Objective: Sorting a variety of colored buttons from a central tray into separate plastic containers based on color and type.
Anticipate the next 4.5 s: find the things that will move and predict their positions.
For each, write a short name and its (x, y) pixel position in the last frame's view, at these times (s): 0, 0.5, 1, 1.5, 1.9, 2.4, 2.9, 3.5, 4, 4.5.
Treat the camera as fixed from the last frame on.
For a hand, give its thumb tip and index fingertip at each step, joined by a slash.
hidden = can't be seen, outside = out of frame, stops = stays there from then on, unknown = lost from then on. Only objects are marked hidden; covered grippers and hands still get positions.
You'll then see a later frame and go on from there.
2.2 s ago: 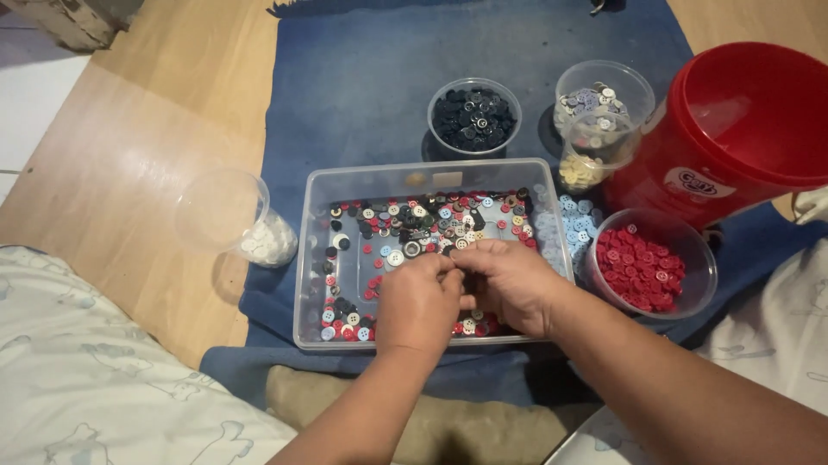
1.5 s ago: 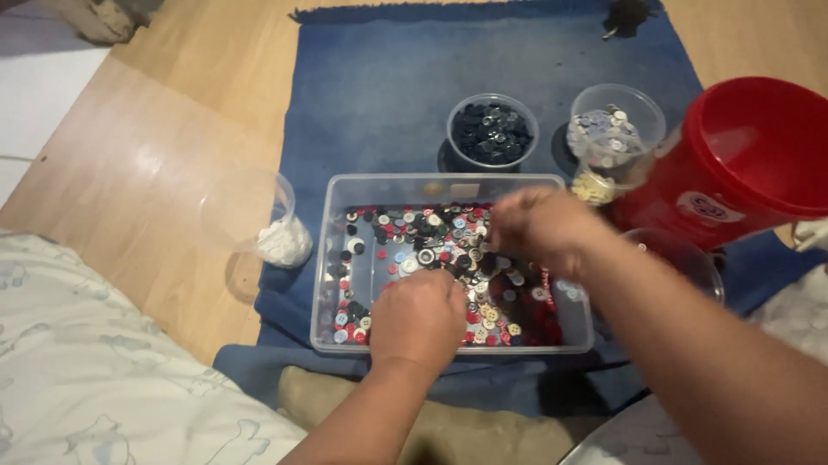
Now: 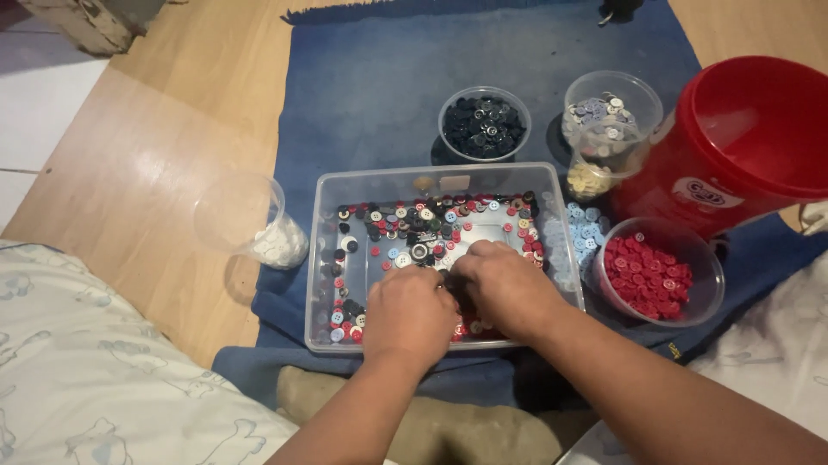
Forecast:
left hand: (438, 292)/(439, 291) (389, 262)/(395, 257) (388, 244)/(396, 234) (392, 270)/(399, 263) (415, 302)/(411, 294) (455, 309)/(447, 301) (444, 301)/(445, 297) (457, 298)/(452, 299) (463, 303)/(450, 307) (448, 286)/(450, 284)
right hand: (472, 287)/(459, 279) (490, 278)/(474, 278) (485, 289)/(471, 284) (481, 287)/(469, 283) (485, 313)/(473, 307) (467, 312)/(466, 305) (463, 311)/(470, 303) (473, 297)/(477, 295) (475, 295)/(467, 291) (463, 283)/(457, 276)

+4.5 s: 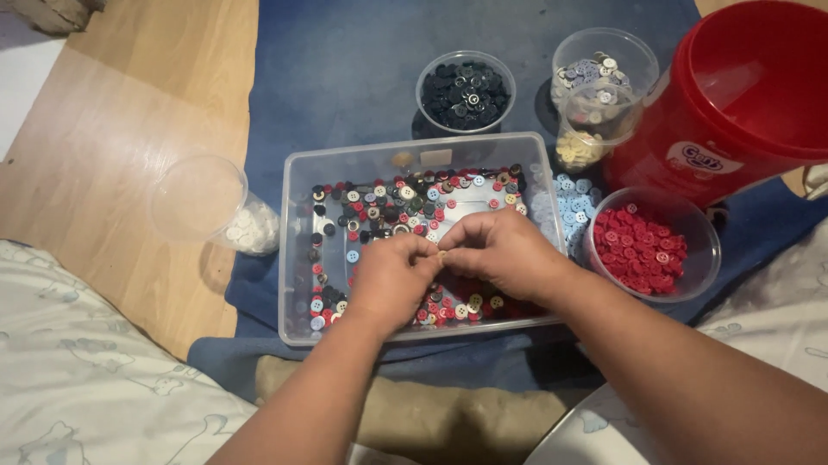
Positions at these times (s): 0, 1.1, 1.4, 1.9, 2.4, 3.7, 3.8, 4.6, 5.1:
left hand: (434, 265)/(437, 263) (429, 259)/(436, 236) (437, 260)/(441, 246) (436, 263)/(443, 252) (419, 260)/(434, 249) (390, 240)/(396, 234) (384, 240)/(388, 232) (429, 239)/(434, 233) (430, 242)/(426, 249)
right hand: (449, 261)/(443, 254) (445, 264)/(443, 260) (459, 242)/(457, 248) (448, 254)/(449, 266) (447, 255)/(452, 274) (462, 162)/(459, 163) (456, 214)/(450, 209) (446, 259)/(446, 252) (453, 253)/(454, 252)

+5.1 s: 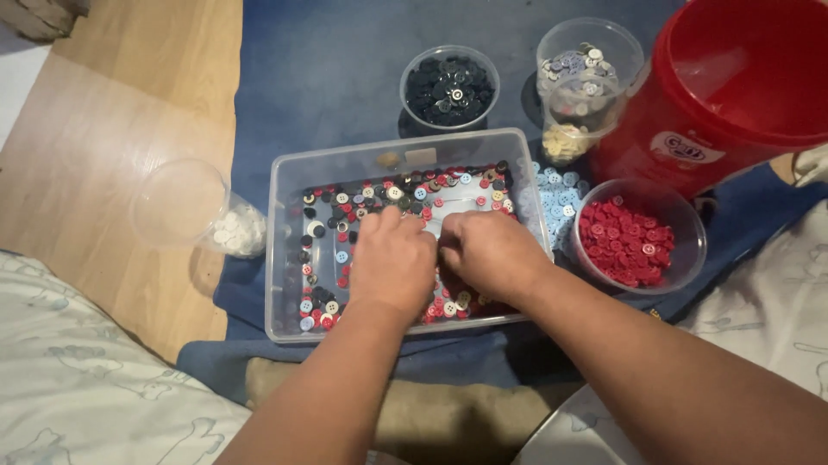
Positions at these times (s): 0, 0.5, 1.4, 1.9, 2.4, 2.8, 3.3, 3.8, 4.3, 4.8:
cream round button: hidden (444, 242) (492, 174) (524, 128) (599, 106) hidden hidden hidden hidden hidden
left hand: (427, 240)/(424, 247) (438, 243)/(438, 241) (434, 241)/(434, 220) (442, 245)/(443, 234) (440, 249)/(439, 235) (430, 247)/(427, 231) (366, 275)/(375, 264) (444, 277)/(449, 272) (465, 289)/(458, 278) (436, 278)/(442, 271)
right hand: (451, 251)/(452, 250) (452, 236)/(441, 238) (453, 204)/(450, 204) (530, 130)/(528, 128) (610, 105)/(615, 92) (601, 116)/(612, 87) (476, 205)/(457, 192) (488, 257)/(489, 255) (482, 243)/(484, 250) (494, 278)/(489, 276)

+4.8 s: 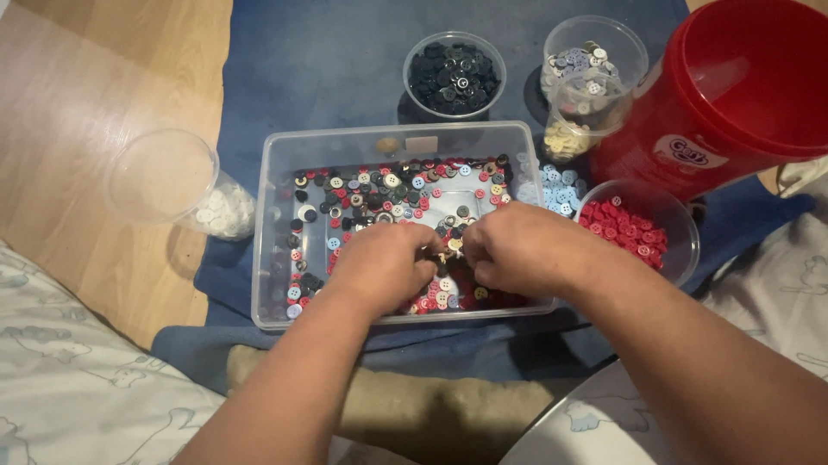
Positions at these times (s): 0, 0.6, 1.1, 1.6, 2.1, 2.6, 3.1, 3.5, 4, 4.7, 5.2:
small bunch of yellowish buttons: hidden hidden hidden (427, 246) (444, 223) (447, 223) (432, 230) (433, 233) (436, 238) (435, 236) (431, 233)
left hand: (425, 271)/(431, 264) (435, 302)/(439, 297) (418, 275)/(419, 284) (415, 249)/(421, 224) (442, 299)/(438, 281) (431, 287)/(427, 283) (425, 239)/(429, 237) (430, 238)/(432, 235) (437, 242)/(435, 237) (431, 241)/(429, 240) (428, 238)/(427, 237)
right hand: (486, 273)/(480, 270) (484, 294)/(481, 291) (446, 263)/(458, 276) (442, 247)/(437, 242) (455, 221)/(452, 217) (453, 225)/(454, 220) (441, 234)/(445, 231) (440, 239)/(441, 231) (447, 238)/(439, 233) (452, 236)/(439, 234) (439, 231)/(439, 234)

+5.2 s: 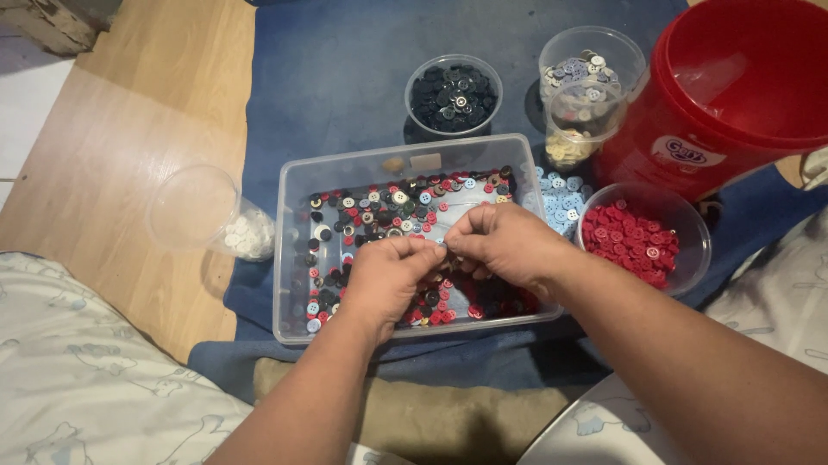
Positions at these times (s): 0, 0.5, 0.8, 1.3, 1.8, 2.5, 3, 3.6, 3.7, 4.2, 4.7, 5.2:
small bunch of yellowish buttons: (445, 248) (431, 249) (428, 256) (427, 258) (556, 126) hidden hidden hidden hidden hidden hidden hidden
left hand: (442, 252)/(442, 252) (419, 245)/(425, 249) (423, 252)/(419, 258) (422, 252)/(420, 259) (435, 267)/(439, 264) (395, 255)/(401, 240) (376, 308)/(372, 296) (384, 279)/(385, 267) (386, 279)/(389, 268) (424, 263)/(432, 269) (367, 209)/(367, 199) (368, 206)/(364, 212)
right hand: (452, 246)/(453, 248) (446, 248)/(448, 251) (445, 258)/(447, 261) (446, 260)/(444, 260) (578, 153)/(567, 105) (614, 113)/(622, 79) (453, 282)/(434, 281) (461, 280)/(442, 284) (460, 282)/(442, 285) (441, 269)/(433, 265) (454, 265)/(461, 267) (467, 251)/(448, 247)

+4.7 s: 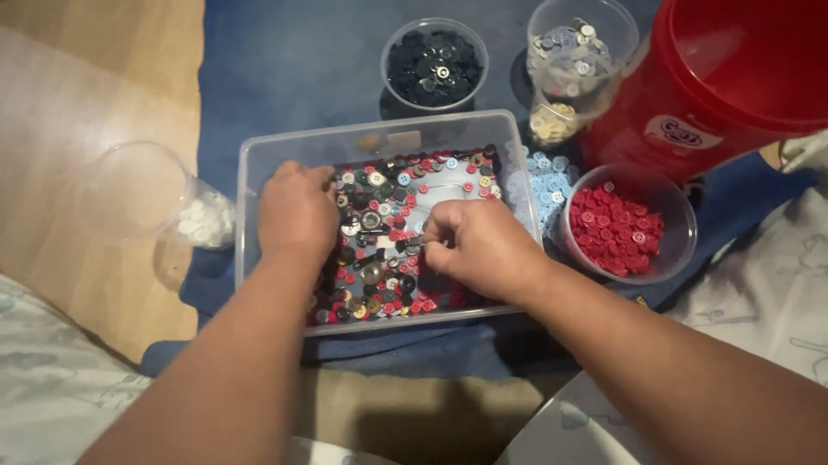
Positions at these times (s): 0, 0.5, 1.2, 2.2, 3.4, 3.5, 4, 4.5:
left hand: (330, 189)/(330, 178) (331, 186)/(327, 192) (413, 237)/(421, 246) (329, 278)/(339, 270) (335, 271)/(334, 269) (345, 292)/(338, 284) (325, 297)/(320, 286) (311, 278)/(319, 281)
right hand: (428, 252)/(434, 254) (441, 237)/(421, 232) (447, 227)/(437, 219) (466, 196)/(446, 176) (420, 254)/(398, 252) (408, 278)/(391, 277) (418, 276)/(399, 272) (421, 278)/(404, 274)

